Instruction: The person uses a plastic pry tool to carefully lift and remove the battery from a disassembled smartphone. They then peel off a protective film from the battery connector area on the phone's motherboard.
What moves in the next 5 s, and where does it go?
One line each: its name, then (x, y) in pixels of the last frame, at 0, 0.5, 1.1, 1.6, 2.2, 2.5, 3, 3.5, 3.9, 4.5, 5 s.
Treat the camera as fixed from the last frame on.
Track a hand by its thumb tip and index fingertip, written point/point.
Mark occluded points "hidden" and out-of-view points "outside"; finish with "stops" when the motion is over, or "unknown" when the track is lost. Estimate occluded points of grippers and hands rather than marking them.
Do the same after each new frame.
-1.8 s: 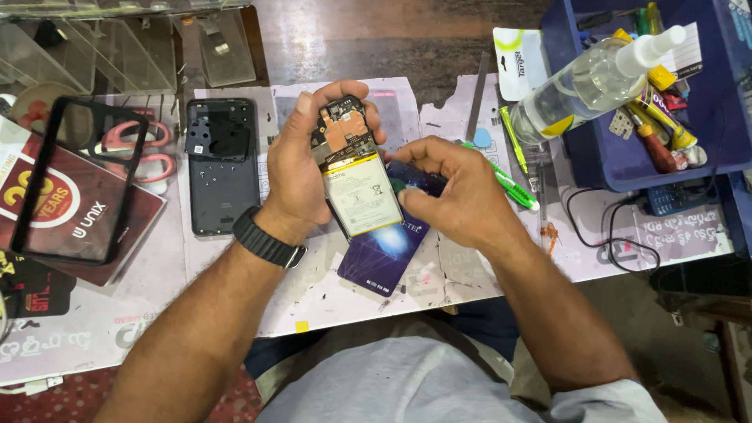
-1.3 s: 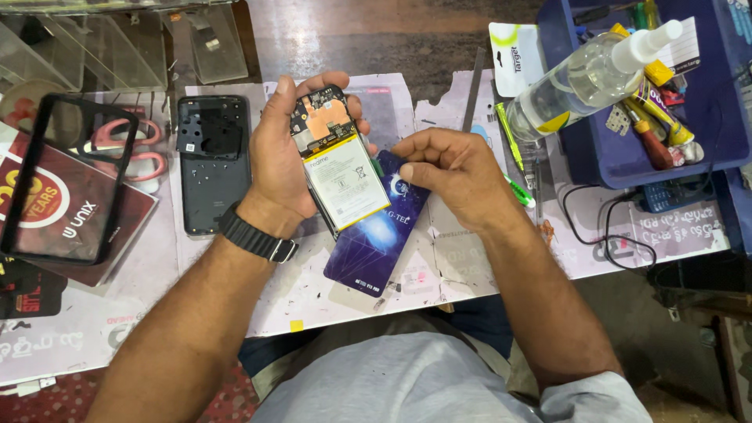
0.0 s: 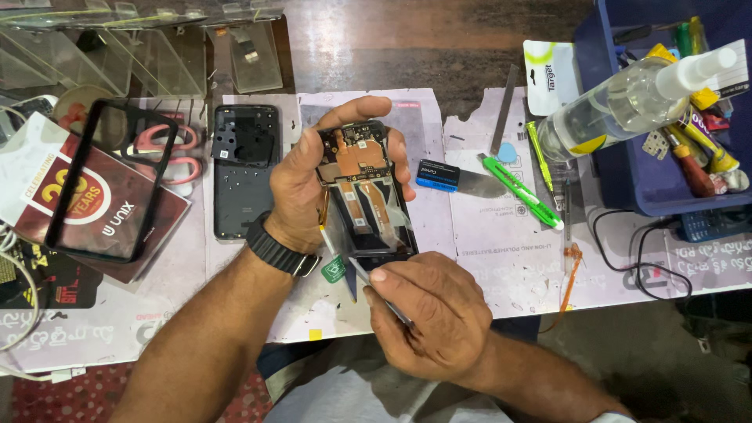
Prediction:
opened smartphone with exposed motherboard: (368, 195) (363, 187) (363, 180) (368, 179) (382, 179) (382, 183) (383, 182) (379, 183) (368, 185) (363, 176) (359, 181)
white phone battery with yellow edges: (337, 241) (345, 225) (369, 201) (373, 198) (383, 198) (384, 202) (385, 202) (379, 203) (372, 206) (370, 197) (380, 207)
blue printed plastic pry card: (378, 294) (395, 273) (447, 221) (457, 213) (502, 249) (559, 235) (564, 210) (564, 203) (552, 214) stops
left hand: (300, 129)/(384, 110) (296, 120)/(375, 98) (300, 100)/(368, 88) (312, 95)/(372, 89) (333, 89)/(389, 100) (343, 92)/(394, 101) (341, 93)/(394, 102) (335, 95)/(387, 107) (312, 105)/(381, 101) (297, 104)/(364, 96) (299, 133)/(384, 107)
right hand: (372, 288)/(382, 268) (408, 263)/(419, 246) (469, 175)/(470, 159) (483, 161)/(479, 146) (542, 199)/(543, 172) (552, 189)/(581, 164) (547, 219)/(588, 189) (537, 232)/(584, 196) (402, 244)/(420, 213) (391, 226)/(403, 203) (387, 226)/(394, 222)

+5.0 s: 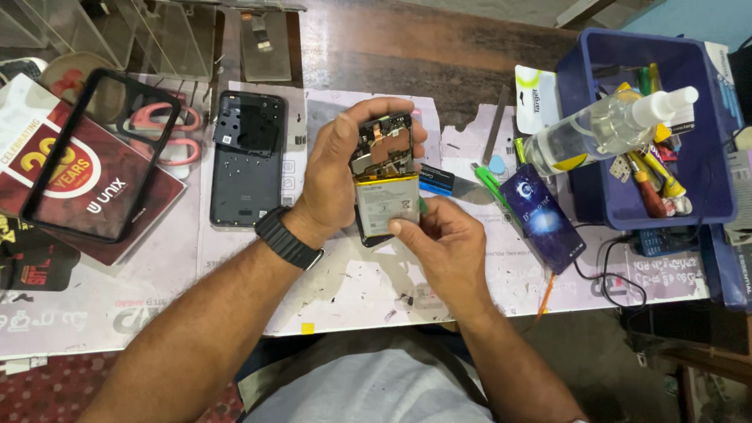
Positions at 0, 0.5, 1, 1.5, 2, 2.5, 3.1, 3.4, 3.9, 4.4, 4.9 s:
white phone battery with yellow edges: (389, 206) (394, 205) (384, 219) (349, 227) (346, 226) (355, 225) (389, 207) (392, 204) (393, 205) (349, 223) (337, 223)
left hand: (340, 123)/(410, 108) (334, 104)/(399, 95) (328, 109)/(407, 103) (314, 110)/(392, 111) (313, 109)/(386, 107) (310, 103)/(383, 100) (327, 104)/(394, 103) (331, 97)/(393, 101) (338, 95)/(394, 102) (317, 102)/(395, 100) (302, 98)/(390, 100)
right hand: (396, 224)/(401, 221) (406, 220)/(409, 215) (392, 247)/(410, 243) (345, 277)/(365, 264) (346, 274)/(363, 258) (360, 264)/(374, 245) (402, 228)/(404, 217) (406, 222)/(408, 216) (410, 221)/(413, 220) (346, 264)/(361, 247) (322, 272)/(343, 245)

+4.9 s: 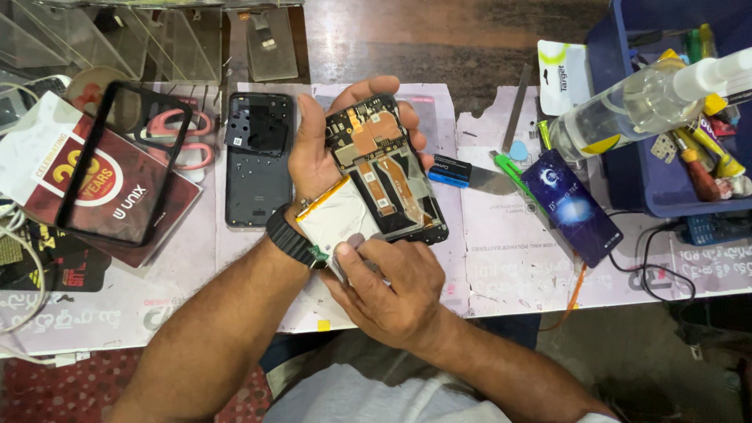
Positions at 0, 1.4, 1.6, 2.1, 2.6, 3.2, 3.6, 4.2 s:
opened smartphone with exposed motherboard: (387, 173) (402, 172) (398, 173) (379, 166) (364, 159) (362, 150) (345, 141) (369, 161)
white phone battery with yellow edges: (338, 223) (365, 235) (367, 235) (385, 247) (446, 267) (474, 218) (448, 254) (426, 252)
left hand: (296, 95)/(388, 91) (367, 154)/(419, 108) (362, 148)/(418, 108) (315, 116)/(389, 85) (272, 87)/(363, 74) (258, 64)/(364, 72) (233, 54)/(349, 55) (281, 64)/(379, 70)
right hand: (327, 273)/(343, 247) (345, 268)/(386, 213) (343, 264)/(389, 210) (351, 275)/(404, 216) (413, 294)/(469, 226) (484, 237)/(486, 193) (450, 243)/(450, 204) (400, 198)/(416, 153)

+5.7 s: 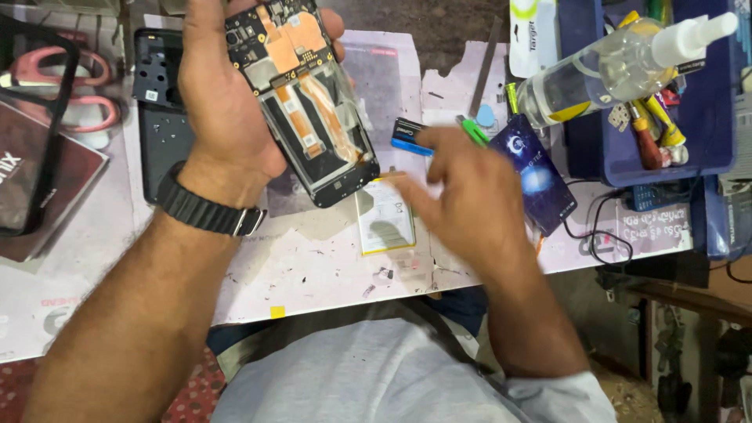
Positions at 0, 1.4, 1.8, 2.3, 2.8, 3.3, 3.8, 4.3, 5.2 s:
opened smartphone with exposed motherboard: (300, 100) (304, 92) (304, 95) (302, 97) (310, 107) (307, 110) (304, 95) (320, 93) (318, 91)
white phone battery with yellow edges: (385, 215) (464, 186) (455, 182) (403, 204) (385, 212) stops
left hand: outside/(300, 15) outside/(301, 11) outside/(299, 10) outside outside outside outside (229, 17)/(344, 2) (220, 20)/(357, 3)
right hand: (395, 182)/(424, 144) (454, 208)/(470, 224) (450, 206)/(462, 220) (422, 187)/(425, 187) (364, 169)/(388, 137) (383, 172)/(372, 136) (378, 155)/(383, 134) (365, 153)/(374, 138) (392, 174)/(396, 154)

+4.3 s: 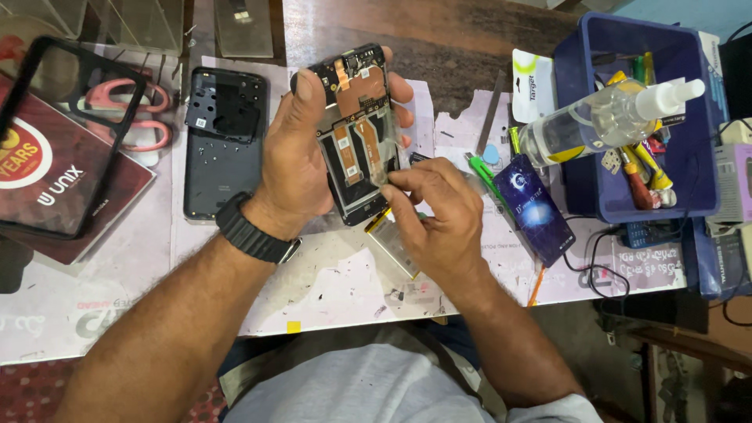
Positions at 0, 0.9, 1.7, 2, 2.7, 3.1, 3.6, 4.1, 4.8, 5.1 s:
left hand: (294, 77)/(382, 65) (292, 80)/(391, 66) (281, 54)/(385, 70) (275, 55)/(380, 72) (326, 111)/(385, 76) (319, 127)/(386, 74) (309, 117)/(380, 79) (299, 94)/(376, 79) (323, 102)/(386, 85) (314, 103)/(380, 84)
right hand: (385, 188)/(395, 176) (407, 208)/(412, 191) (402, 216)/(417, 183) (401, 216)/(416, 187) (388, 203)/(383, 191) (407, 203)/(431, 188) (390, 214)/(387, 194) (425, 195)/(427, 182) (403, 206)/(391, 185) (423, 192)/(418, 182)

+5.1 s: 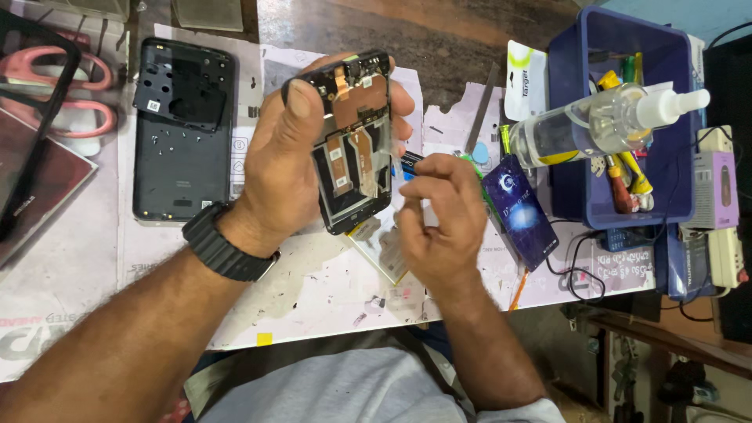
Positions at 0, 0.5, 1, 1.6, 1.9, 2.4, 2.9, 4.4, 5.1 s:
opened smartphone with exposed motherboard: (350, 145) (348, 139) (356, 149) (349, 144) (348, 142) (341, 135) (356, 181) (372, 228) (347, 179)
left hand: (298, 97)/(377, 75) (259, 55)/(382, 60) (295, 103)/(387, 78) (291, 75)/(390, 72) (288, 78)/(387, 75) (288, 119)/(352, 53) (381, 261)/(371, 98) (402, 320)/(410, 157) (356, 238)/(371, 96)
right hand: (414, 196)/(410, 187) (421, 204)/(424, 197) (394, 205)/(390, 199) (388, 202)/(389, 196) (396, 203)/(390, 198) (386, 215)/(395, 165) (394, 203)/(390, 161) (407, 184)/(387, 178) (392, 205)/(382, 167)

